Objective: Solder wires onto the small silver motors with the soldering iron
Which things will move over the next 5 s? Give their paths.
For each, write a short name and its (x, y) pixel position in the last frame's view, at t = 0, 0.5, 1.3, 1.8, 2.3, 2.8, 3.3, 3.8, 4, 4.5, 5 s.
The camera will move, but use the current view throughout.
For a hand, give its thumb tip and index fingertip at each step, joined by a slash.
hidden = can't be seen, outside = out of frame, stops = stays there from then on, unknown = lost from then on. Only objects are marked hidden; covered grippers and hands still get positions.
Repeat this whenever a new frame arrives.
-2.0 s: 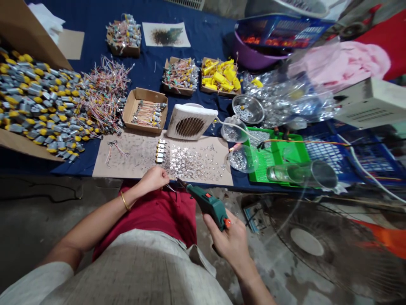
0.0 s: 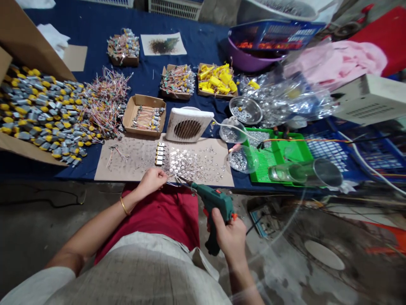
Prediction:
green soldering gun: (214, 202) (211, 199) (204, 197) (221, 199) (220, 200) (217, 201) (214, 201) (214, 200) (214, 200) (208, 200) (210, 203)
right hand: (212, 206)/(212, 224) (208, 203)/(208, 218) (197, 204)/(198, 208) (217, 206)/(219, 224) (216, 206)/(217, 224) (215, 205)/(214, 223) (211, 206)/(213, 225) (211, 207)/(214, 225) (210, 206)/(213, 224) (202, 205)/(203, 213) (204, 209)/(206, 218)

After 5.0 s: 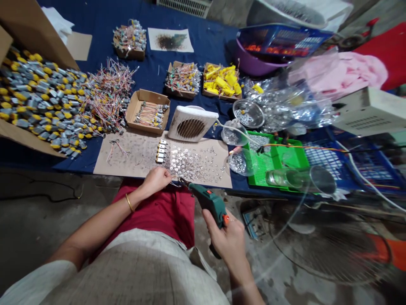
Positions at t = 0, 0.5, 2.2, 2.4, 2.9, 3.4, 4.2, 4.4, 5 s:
green soldering gun: (210, 202) (212, 204) (224, 204) (210, 185) (206, 177) (207, 180) (202, 182) (206, 183) (204, 178)
thin red and white wire assembly: (174, 184) (174, 184) (150, 165) (144, 159) (152, 155) (149, 162) (149, 163) (144, 172) (137, 174)
left hand: (170, 177)/(169, 182) (172, 176)/(168, 183) (151, 161)/(151, 165) (136, 159)/(138, 155) (151, 162)/(151, 162) (144, 162)/(147, 163) (151, 163)/(148, 168) (147, 169)/(146, 172) (147, 168)/(146, 171)
right hand: (204, 209)/(205, 217) (207, 211)/(209, 223) (217, 207)/(217, 222) (206, 192)/(207, 209) (202, 183)/(204, 201) (204, 186)/(204, 203) (201, 187)/(202, 203) (201, 186)/(203, 202) (201, 182)/(201, 197)

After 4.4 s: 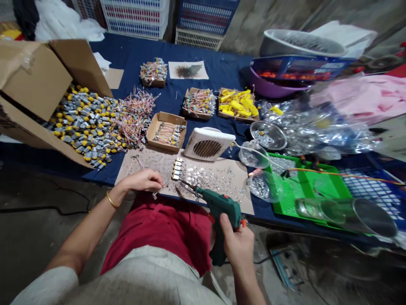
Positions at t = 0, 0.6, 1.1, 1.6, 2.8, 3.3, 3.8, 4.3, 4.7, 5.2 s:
green soldering gun: (223, 207) (221, 202) (215, 200) (212, 195) (210, 191) (221, 203) (218, 206) (209, 204) (206, 201) (206, 200)
thin red and white wire assembly: (159, 189) (153, 191) (167, 178) (170, 174) (170, 175) (169, 175) stops
left hand: (163, 186)/(161, 189) (163, 186)/(161, 188) (164, 180)/(162, 184) (169, 175)/(169, 177) (166, 176)/(168, 177) (167, 176)/(167, 178) (169, 183)/(168, 179) (167, 179)/(167, 181) stops
right hand: (218, 210)/(219, 228) (217, 205)/(218, 222) (214, 206)/(215, 224) (208, 201)/(211, 218) (206, 198)/(211, 211) (219, 207)/(216, 222) (216, 210)/(213, 224) (207, 210)/(211, 228) (202, 209)/(206, 223) (202, 208)/(204, 220)

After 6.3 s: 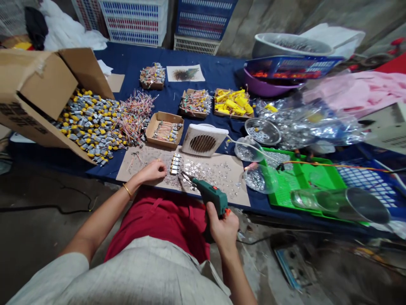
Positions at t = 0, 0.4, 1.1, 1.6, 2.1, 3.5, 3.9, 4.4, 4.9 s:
green soldering gun: (212, 195) (211, 197) (215, 194) (227, 193) (234, 194) hidden (215, 187) (227, 208) (226, 205)
thin red and white wire assembly: (167, 173) (167, 172) (168, 171) (175, 134) hidden hidden hidden hidden hidden
thin red and white wire assembly: hidden hidden hidden hidden hidden (189, 183) (186, 191) (180, 191) (182, 192)
left hand: (165, 172)/(165, 175) (166, 172)/(165, 175) (167, 174)/(169, 173) (173, 139)/(171, 143) (163, 126)/(165, 126) (193, 189)/(188, 187) (185, 188)/(181, 190) (181, 182)/(179, 186) (183, 182)/(182, 187)
right hand: (208, 201)/(207, 211) (207, 202)/(207, 212) (211, 200)/(210, 211) (224, 196)/(221, 212) (230, 199)/(226, 211) unknown

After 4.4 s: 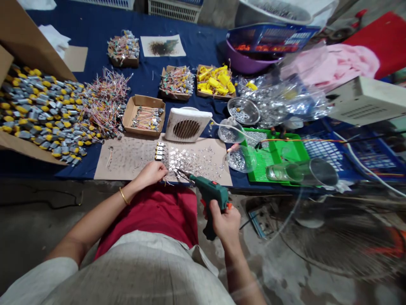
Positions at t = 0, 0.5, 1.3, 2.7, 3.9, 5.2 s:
green soldering gun: (213, 192) (211, 190) (206, 190) (213, 193) (201, 180) (201, 186)
thin red and white wire assembly: (167, 180) (169, 181) (169, 181) (169, 181) (180, 183) (180, 191)
left hand: (167, 171)/(165, 176) (169, 170)/(168, 175) (168, 171)/(168, 176) (167, 172)/(167, 176) (179, 182)/(177, 179) (184, 191)/(185, 187)
right hand: (210, 198)/(209, 212) (208, 196)/(208, 209) (201, 195)/(200, 201) (208, 198)/(206, 204) (219, 185)/(194, 169) unknown

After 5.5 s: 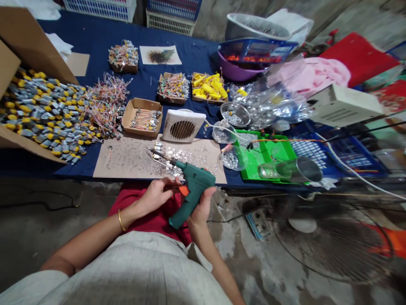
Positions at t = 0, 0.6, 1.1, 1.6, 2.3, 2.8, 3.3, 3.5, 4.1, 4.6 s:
green soldering gun: (197, 182) (214, 190) (216, 187) (206, 191) (200, 186) (209, 189) (212, 193) (213, 194) (214, 194) (206, 195)
thin red and white wire assembly: (174, 185) (164, 178) (171, 178) (166, 179) (166, 180) (165, 181) (166, 184) (166, 184) (172, 187) (171, 187)
left hand: (177, 190)/(181, 187) (166, 169)/(166, 172) (169, 174)/(170, 174) (164, 170)/(165, 173) (163, 170)/(165, 172) (163, 171)/(164, 173) (163, 173)/(164, 175) (163, 173)/(164, 175) (168, 174)/(169, 177) (167, 175)/(169, 178)
right hand: (212, 187)/(187, 174) (223, 191)/(204, 192) (225, 190)/(206, 197) (203, 196)/(202, 206) (196, 190)/(195, 200) (205, 193)/(207, 209) (208, 197)/(209, 214) (212, 199)/(211, 216) (211, 198)/(211, 216) (203, 200)/(202, 209)

